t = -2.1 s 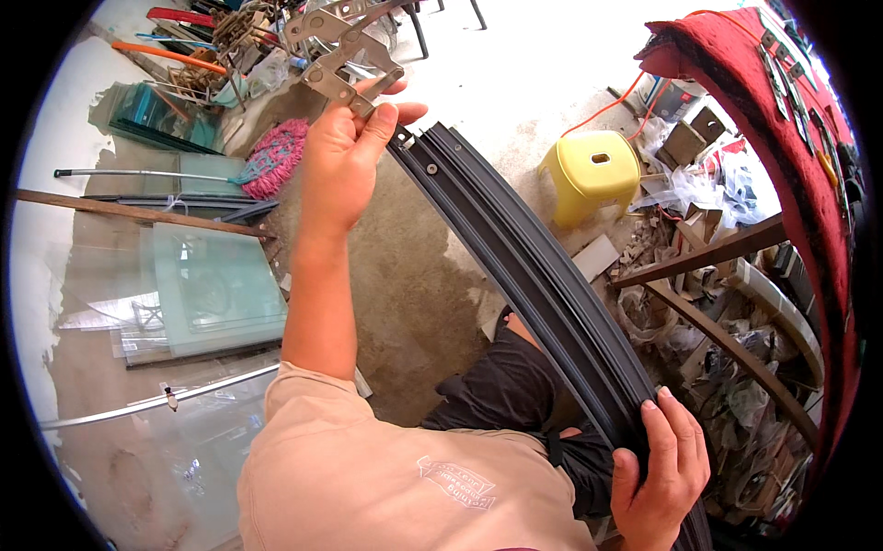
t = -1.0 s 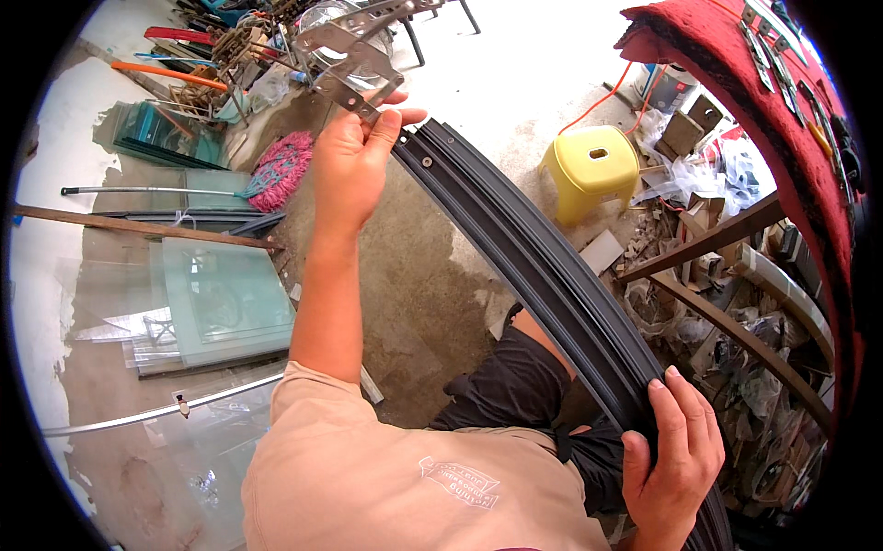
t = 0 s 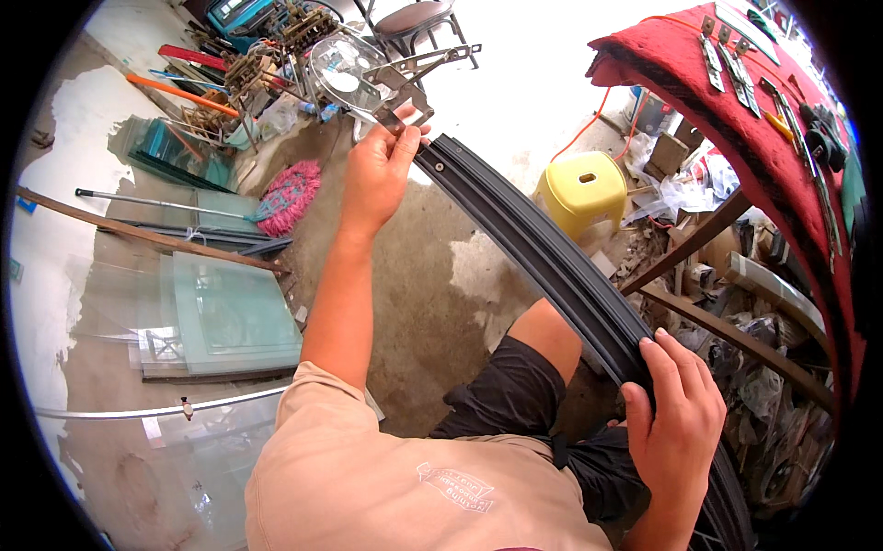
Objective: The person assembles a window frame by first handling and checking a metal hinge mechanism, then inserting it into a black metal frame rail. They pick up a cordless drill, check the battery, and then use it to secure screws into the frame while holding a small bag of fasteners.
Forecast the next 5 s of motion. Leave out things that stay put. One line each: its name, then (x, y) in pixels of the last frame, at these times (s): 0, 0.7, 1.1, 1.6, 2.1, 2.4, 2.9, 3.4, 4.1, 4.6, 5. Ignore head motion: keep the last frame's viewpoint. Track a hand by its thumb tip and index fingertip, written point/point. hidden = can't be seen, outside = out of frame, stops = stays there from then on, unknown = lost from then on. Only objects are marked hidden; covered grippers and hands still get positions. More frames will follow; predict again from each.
black metal window frame: (559, 273) (576, 284) (587, 286) (602, 285) (610, 286) (614, 286) (611, 271) (582, 286) (592, 288) stops
silver metal hinge mechanism: (407, 83) (430, 95) (437, 90) (448, 87) (455, 87) (459, 89) (465, 87) (437, 102) (445, 100) stops
left hand: (411, 127)/(419, 118) (415, 127)/(418, 124) (409, 110)/(432, 121) (426, 105)/(436, 117) (434, 110)/(446, 120) (437, 109)/(447, 114) (436, 101)/(445, 106) (397, 123)/(416, 120) (398, 114)/(445, 112) stops
right hand: (629, 386)/(653, 348) (632, 376)/(656, 340) (644, 365)/(664, 330) (655, 354)/(673, 321) (659, 347)/(677, 316) (661, 343)/(677, 312) (668, 336)/(685, 305) (626, 378)/(655, 339) (637, 368)/(667, 331) stops

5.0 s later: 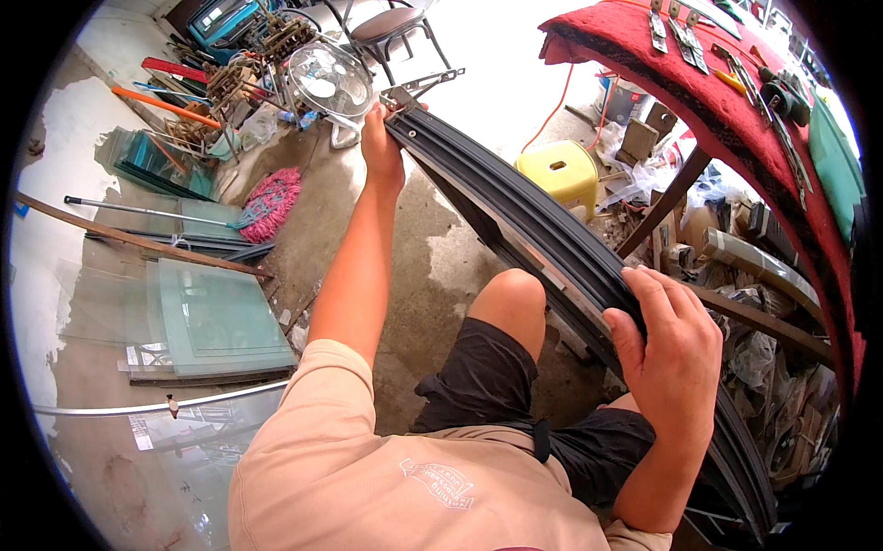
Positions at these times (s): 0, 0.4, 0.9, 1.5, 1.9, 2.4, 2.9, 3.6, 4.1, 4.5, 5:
black metal window frame: (559, 248) (559, 247) (559, 247) (562, 244) (563, 242) (566, 244) (578, 241) (579, 239) (579, 236) (603, 249) (648, 285)
silver metal hinge mechanism: (411, 91) (413, 91) (414, 90) (414, 89) (416, 88) (416, 88) (421, 83) (424, 82) (425, 82) (429, 72) (424, 72)
left hand: (371, 105)/(413, 101) (373, 104)/(414, 100) (374, 104)/(414, 100) (375, 103)/(414, 100) (378, 101)/(412, 98) (378, 101)/(415, 97) (379, 93)/(417, 89) (388, 96)/(420, 96) (391, 95)/(423, 97) (387, 84)/(413, 84) (391, 86)/(417, 85)

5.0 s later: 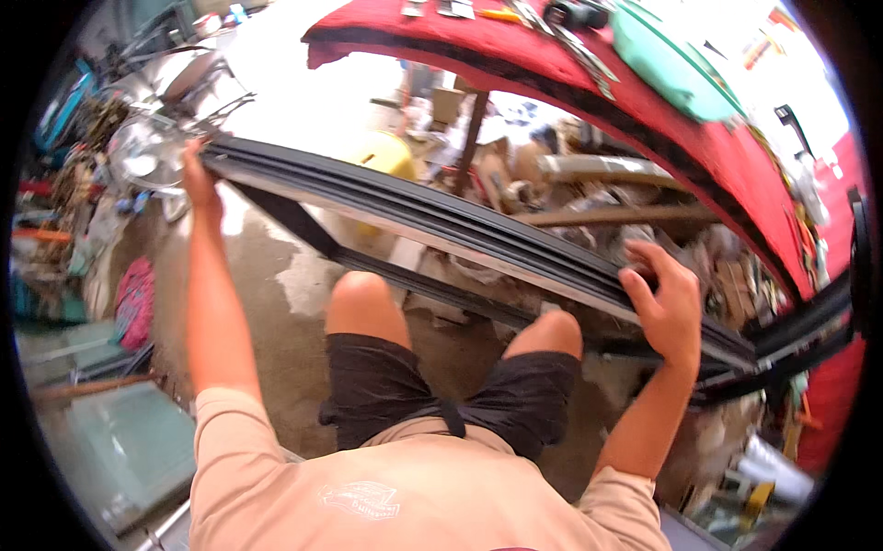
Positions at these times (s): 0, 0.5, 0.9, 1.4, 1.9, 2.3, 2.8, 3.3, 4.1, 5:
black metal window frame: (469, 237) (427, 221) (429, 214) (429, 214) (427, 214) (439, 213) (431, 197) (436, 231) (451, 277) (456, 89)
silver metal hinge mechanism: (218, 117) (229, 117) (229, 113) (231, 113) (231, 111) (231, 110) (233, 99) (218, 136) (238, 190) (367, 47)
left hand: (192, 142)/(215, 132) (198, 138)/(223, 132) (197, 137)/(225, 129) (198, 134)/(225, 126) (198, 134)/(223, 126) (199, 132)/(227, 125) (202, 119)/(227, 113) (191, 161)/(218, 150) (218, 215)/(251, 208) (264, 91)/(247, 35)
right hand: (626, 276)/(636, 246) (640, 268)/(648, 248) (641, 263)/(649, 244) (642, 259)/(650, 240) (644, 264)/(650, 243) (628, 273)/(638, 248) (615, 304)/(623, 241) (617, 341)/(608, 271) (522, 349)/(512, 258) (751, 278)/(682, 186)

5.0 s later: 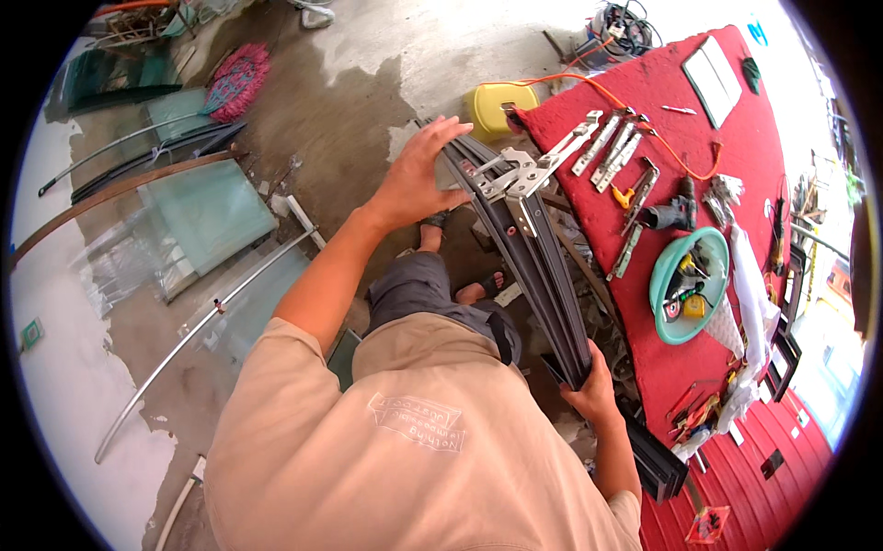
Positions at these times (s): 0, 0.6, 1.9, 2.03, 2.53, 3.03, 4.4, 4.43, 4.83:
black metal window frame: (531, 262) (652, 310) (601, 346) (599, 343) (596, 328) (618, 333) (673, 421) (675, 423) (674, 414)
silver metal hinge mechanism: (531, 172) (813, 284) (662, 415) (658, 416) (654, 390) (658, 378) (678, 429) (679, 429) (682, 423)
left hand: (460, 184)/(467, 127) (555, 210)/(627, 177) (640, 449)/(663, 456) (637, 449)/(662, 454) (651, 426)/(671, 432) (651, 416)/(682, 424) (658, 441)/(689, 418) (663, 440)/(690, 416) (669, 421)/(685, 400)
right hand: (566, 386)/(586, 338) (607, 420)/(628, 376) (567, 349)/(580, 344) (565, 348)/(576, 342) (571, 340)/(585, 338) (578, 345)/(590, 342) (683, 447)/(684, 431) (683, 445)/(685, 430) (683, 438)/(687, 419)

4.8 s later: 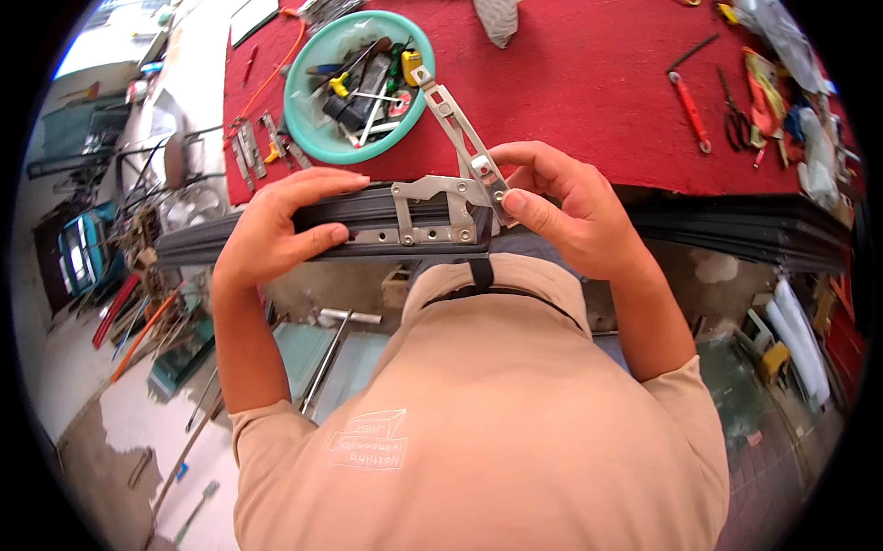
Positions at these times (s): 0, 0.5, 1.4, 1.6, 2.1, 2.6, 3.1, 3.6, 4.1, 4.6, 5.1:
black metal window frame: (352, 220) (333, 217) (337, 217) (346, 218) (343, 221) (338, 218) (334, 218) (329, 218) (323, 220) stops
left hand: (345, 239)/(362, 185) (346, 242)/(357, 176) (354, 235)/(367, 181) (350, 240)/(362, 183) (343, 244)/(351, 185) (346, 238)/(361, 181) (349, 236)/(363, 180) (346, 235)/(366, 178) (348, 233)/(366, 176) (343, 233)/(366, 168) (339, 227)/(366, 164)
right hand: (505, 196)/(488, 161) (474, 175)/(459, 114) (441, 110)/(447, 75) (463, 124)/(446, 110) (489, 216)/(464, 190) (494, 211)/(465, 187) (516, 222)/(492, 186) (495, 250)/(490, 199) (554, 203)/(561, 179) (554, 184)/(566, 179) (551, 182)/(567, 179)

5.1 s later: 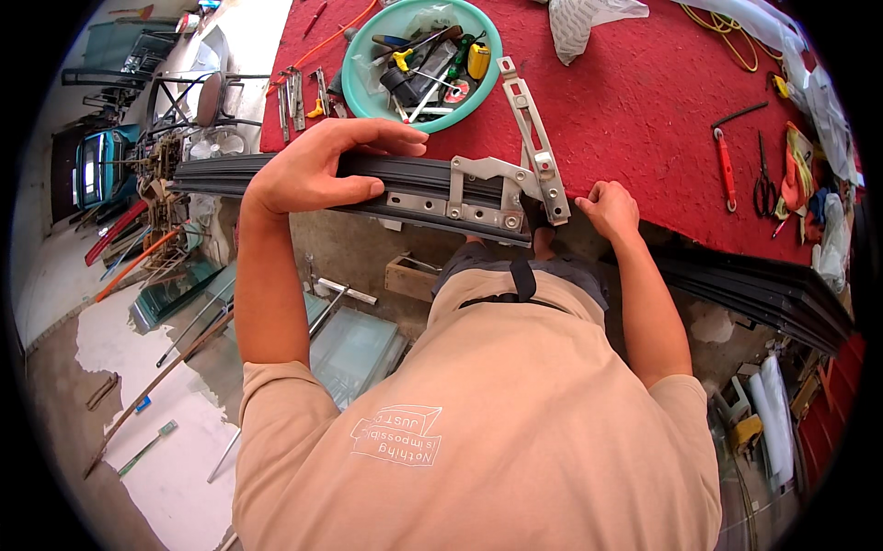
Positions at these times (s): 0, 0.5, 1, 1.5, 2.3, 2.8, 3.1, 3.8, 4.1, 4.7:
left hand: (378, 190)/(419, 137) (382, 186)/(415, 135) (377, 183)/(416, 135) (382, 184)/(414, 136) (385, 185)/(413, 134) (386, 186)/(414, 135) (383, 183)/(416, 134) (385, 185)/(414, 134) (387, 186)/(415, 134) (390, 174)/(419, 128)

